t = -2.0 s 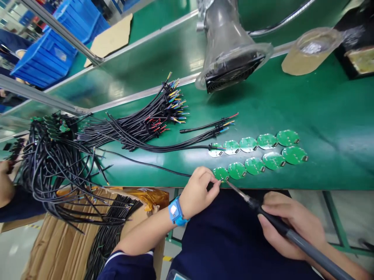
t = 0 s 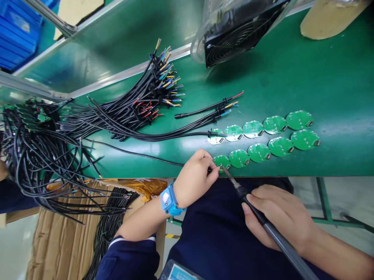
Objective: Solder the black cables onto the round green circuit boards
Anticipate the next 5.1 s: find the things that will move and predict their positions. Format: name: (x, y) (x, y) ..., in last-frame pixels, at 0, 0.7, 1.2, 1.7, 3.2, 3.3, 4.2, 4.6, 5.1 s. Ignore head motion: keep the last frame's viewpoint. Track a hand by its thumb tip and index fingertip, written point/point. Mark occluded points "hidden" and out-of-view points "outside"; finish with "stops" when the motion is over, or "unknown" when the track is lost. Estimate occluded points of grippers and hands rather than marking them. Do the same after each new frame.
soldering iron: (266, 223) (278, 215) (302, 207) (320, 203) hidden hidden hidden (317, 218) (293, 219)
long black cable: (155, 139) (155, 139) (155, 139) (155, 138) (157, 154) (154, 151) (153, 151) (155, 150) (157, 150)
left hand: (218, 168)/(217, 172) (218, 167)/(217, 171) (217, 166)/(215, 173) (220, 136)/(220, 132) (233, 166)/(235, 168) (231, 164)/(231, 166) (234, 169)/(233, 166) (234, 164)/(232, 166) (234, 164)/(233, 166)
right hand: (248, 205)/(248, 206) (251, 197)/(253, 192) (273, 192)/(278, 188) (292, 191)/(301, 187) unknown

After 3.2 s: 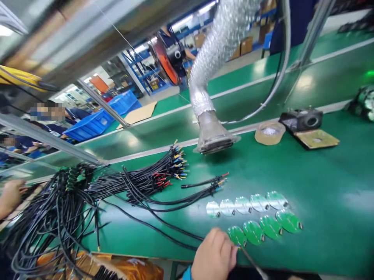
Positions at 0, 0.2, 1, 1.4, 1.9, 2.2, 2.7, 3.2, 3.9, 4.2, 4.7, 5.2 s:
long black cable: (164, 222) (161, 219) (161, 220) (163, 219) (164, 219) (165, 219) (165, 219) (165, 219) (176, 222) stops
long black cable: hidden hidden hidden hidden (173, 208) (173, 208) (173, 208) (173, 208) (171, 208) (183, 209) (189, 216) (191, 217)
left hand: (233, 245)/(236, 248) (232, 243)/(233, 246) (234, 250)/(235, 245) (234, 243)/(233, 246) (234, 243)/(233, 245) (234, 241)/(234, 245) (235, 239)/(235, 245) (234, 237)/(233, 247) (220, 182)/(217, 181) (229, 211)/(237, 204) (254, 242)/(254, 241) (254, 242)/(255, 240)

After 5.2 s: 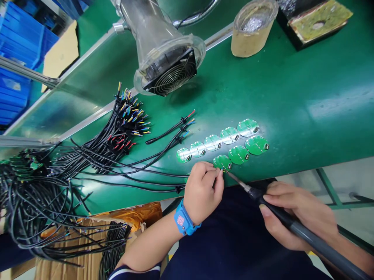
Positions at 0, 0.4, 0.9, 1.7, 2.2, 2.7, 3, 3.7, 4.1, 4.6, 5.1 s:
soldering iron: (289, 221) (282, 224) (278, 220) (286, 212) (307, 201) (314, 162) (323, 170) (323, 206) (317, 211) (320, 206) (328, 202)
long black cable: (145, 161) (145, 161) (145, 161) (145, 161) (145, 161) (134, 164) (137, 161) (174, 165) stops
left hand: (221, 174)/(222, 173) (221, 175)/(221, 174) (221, 173)/(221, 175) (219, 169)/(221, 170) (218, 167)/(220, 172) (187, 138)/(184, 133) (185, 135)/(186, 134) (238, 164)/(238, 165) (238, 163)/(237, 165) stops
right hand: (264, 205)/(266, 204) (258, 206)/(263, 208) (255, 201)/(257, 202) (256, 194)/(260, 188) (273, 186)/(279, 180) (299, 159)/(307, 163) (292, 161)/(304, 159) (287, 193)/(295, 186) (282, 194)/(286, 190) (285, 192)/(292, 184) (291, 188)/(300, 180)

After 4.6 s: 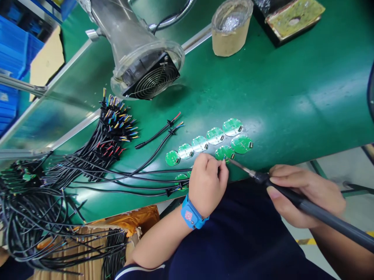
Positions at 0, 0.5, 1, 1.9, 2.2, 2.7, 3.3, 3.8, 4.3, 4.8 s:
soldering iron: (299, 202) (306, 198) (297, 195) (311, 153) (324, 161) (337, 184) (329, 189) (341, 191) (324, 190) (330, 183)
bunch of long black cables: (144, 166) (144, 166) (144, 166) (143, 168) (136, 172) (166, 173) stops
left hand: (224, 164)/(223, 168) (223, 161)/(222, 166) (222, 160)/(223, 163) (182, 131)/(180, 127) (181, 129)/(183, 128) (243, 153)/(237, 156) (243, 154)/(238, 156) (244, 154)/(239, 158) (242, 152)/(238, 157) (238, 149)/(236, 155)
right hand: (270, 190)/(273, 182) (274, 186)/(281, 178) (263, 182)/(267, 175) (295, 151)/(307, 150) (295, 153)/(310, 149) (302, 178)/(320, 169) (292, 177)/(301, 171) (300, 180)/(314, 172) (285, 176)/(294, 169) (289, 171)/(299, 164)

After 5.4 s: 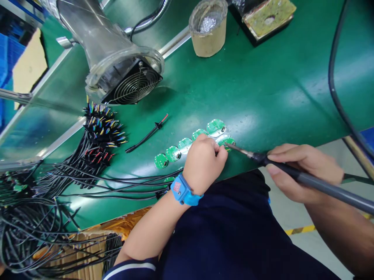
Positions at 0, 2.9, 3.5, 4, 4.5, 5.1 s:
soldering iron: (299, 177) hidden (207, 179) (211, 172) (226, 167) (228, 166)
bunch of short black cables with red tips: hidden (142, 160) (131, 167) (131, 167) (144, 158) (140, 144)
left hand: (219, 148)/(218, 158) (146, 175)/(144, 162) (134, 190)/(134, 184) (156, 186)/(159, 187) (148, 161)/(143, 147) (139, 144)/(138, 135)

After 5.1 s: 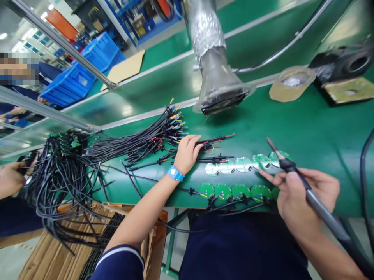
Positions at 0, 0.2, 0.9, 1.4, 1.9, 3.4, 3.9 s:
soldering iron: (309, 194) (308, 194) (315, 195) (290, 190) (271, 200) (271, 195) (269, 196)
thin silver solder wire: hidden hidden (95, 128) (130, 136) (139, 139) (149, 137) (150, 135)
left hand: (202, 145)/(201, 138) (185, 124)/(185, 114) (139, 188)/(144, 189) (202, 202)/(206, 195) (203, 195)/(206, 193) (207, 207)/(209, 200) (210, 201)/(210, 196)
right hand: (287, 173)/(305, 169) (290, 174)/(301, 172) (293, 174)/(311, 171) (267, 187)/(267, 178) (254, 198)/(253, 192) stops

